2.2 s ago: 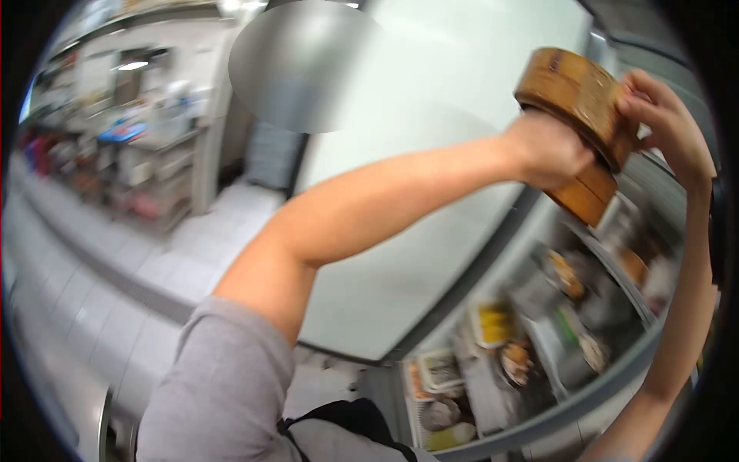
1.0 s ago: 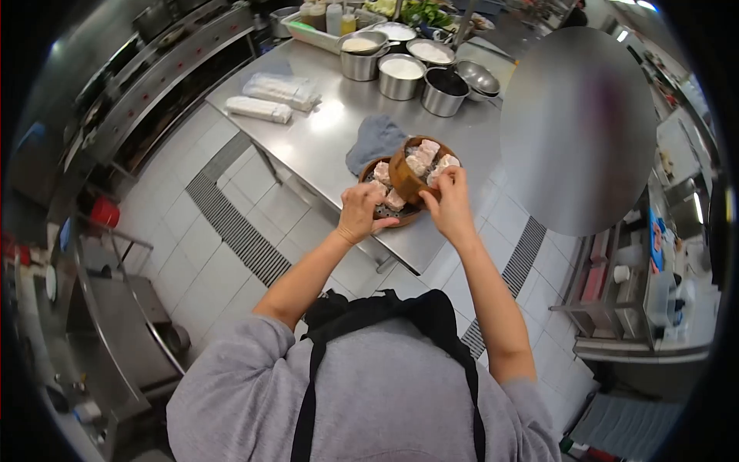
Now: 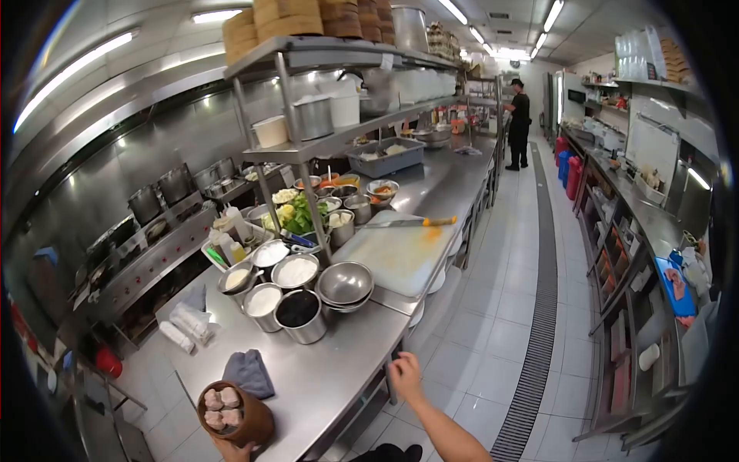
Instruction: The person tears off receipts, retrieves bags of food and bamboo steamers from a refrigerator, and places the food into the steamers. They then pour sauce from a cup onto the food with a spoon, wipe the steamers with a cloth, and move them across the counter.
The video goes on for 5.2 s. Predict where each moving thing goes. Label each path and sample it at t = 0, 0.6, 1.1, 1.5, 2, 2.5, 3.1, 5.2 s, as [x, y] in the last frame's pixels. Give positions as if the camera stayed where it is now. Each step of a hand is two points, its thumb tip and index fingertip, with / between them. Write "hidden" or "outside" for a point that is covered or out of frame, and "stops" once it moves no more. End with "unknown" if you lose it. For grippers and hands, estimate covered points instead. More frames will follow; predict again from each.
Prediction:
left hand: [258, 439]/[221, 415] [297, 448]/[288, 458] outside outside outside outside [388, 267]/[369, 281] outside
right hand: [392, 369]/[395, 368] [511, 396]/[513, 396] [528, 337]/[528, 342] [524, 356]/[525, 359] [503, 369]/[504, 369] [435, 196]/[430, 196] [395, 22]/[398, 19] outside

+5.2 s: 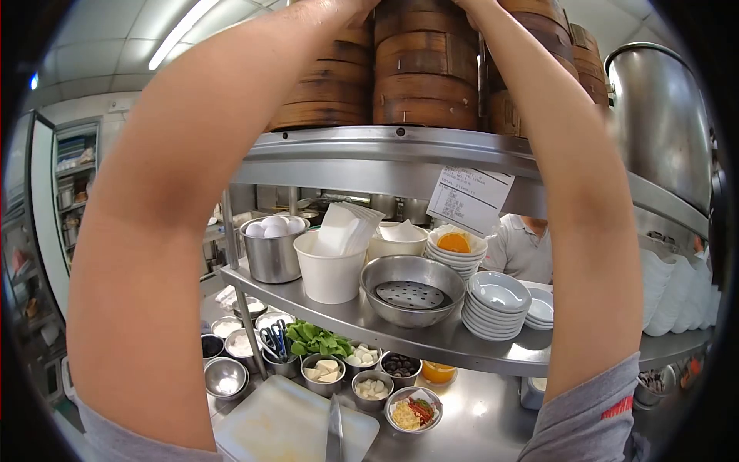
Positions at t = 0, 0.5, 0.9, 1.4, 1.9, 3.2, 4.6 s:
dark brown bamboo steamer: hidden hidden hidden [284, 433] [298, 439] stops
small white dish: hidden hidden hidden hidden hidden [216, 425] [188, 415]

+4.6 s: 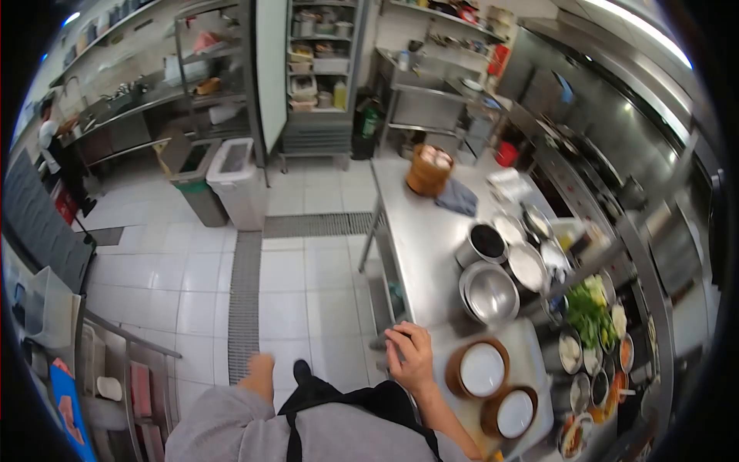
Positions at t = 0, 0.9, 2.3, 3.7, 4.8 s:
metal bowl in a clear plastic bag: hidden hidden [330, 9] [325, 8] [318, 43]
left hand: [271, 350]/[262, 349] [245, 219]/[238, 220] [299, 135]/[297, 135] [300, 101]/[297, 104] [309, 45]/[306, 45]
right hand: [395, 342]/[393, 333] [328, 103]/[328, 99] [329, 11]/[329, 7] [337, 9]/[335, 5] [338, 13]/[336, 10]

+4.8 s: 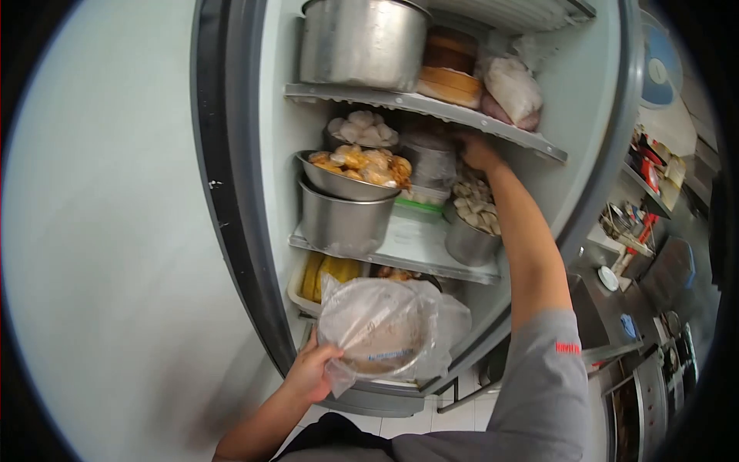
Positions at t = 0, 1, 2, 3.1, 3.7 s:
metal bowl in a clear plastic bag: [381, 331] [391, 318] [420, 374] hidden hidden
left hand: [340, 353]/[337, 317] [355, 339]/[347, 308] [372, 371]/[390, 363] unknown
right hand: [462, 148]/[456, 134] [443, 112]/[447, 105] outside unknown

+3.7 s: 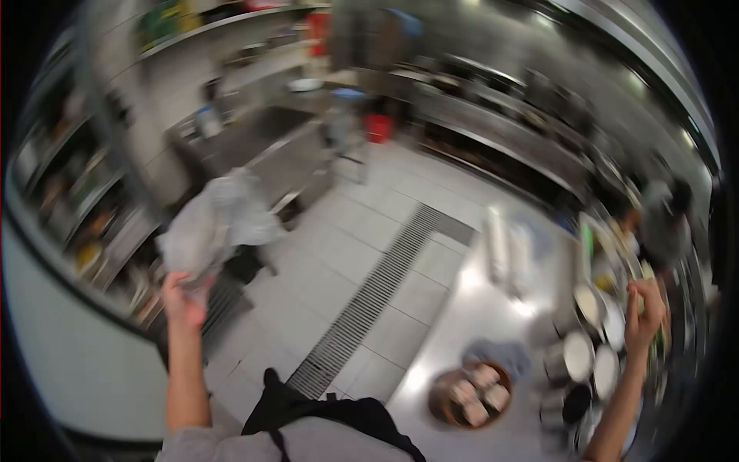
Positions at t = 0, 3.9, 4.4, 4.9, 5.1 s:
metal bowl in a clear plastic bag: [202, 234] [108, 286] stops
left hand: [182, 273]/[188, 251] [107, 307]/[111, 307] [109, 309]/[112, 309] [109, 306]/[113, 308] [106, 304]/[104, 306]

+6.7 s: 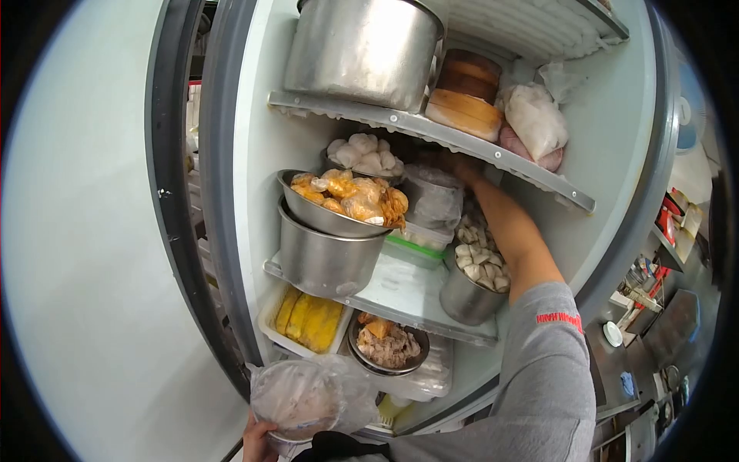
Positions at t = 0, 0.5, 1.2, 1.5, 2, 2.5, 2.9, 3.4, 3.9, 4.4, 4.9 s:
metal bowl in a clear plastic bag: [303, 397] [315, 413] [509, 220] [440, 173] [460, 180] hidden hidden hidden hidden hidden hidden
handful of golden tofu-skin rolls: hidden [481, 187] [613, 435] [549, 442] [453, 445] outside hidden hidden hidden hidden hidden
left hand: [272, 424]/[272, 410] [263, 436]/[268, 393] [484, 203]/[467, 193] [433, 145]/[407, 146] [458, 181]/[446, 169] unknown
right hand: [435, 157]/[438, 139] [478, 201]/[488, 176] [594, 449]/[638, 414] [534, 455]/[563, 426] [445, 457]/[453, 430] outside unknown

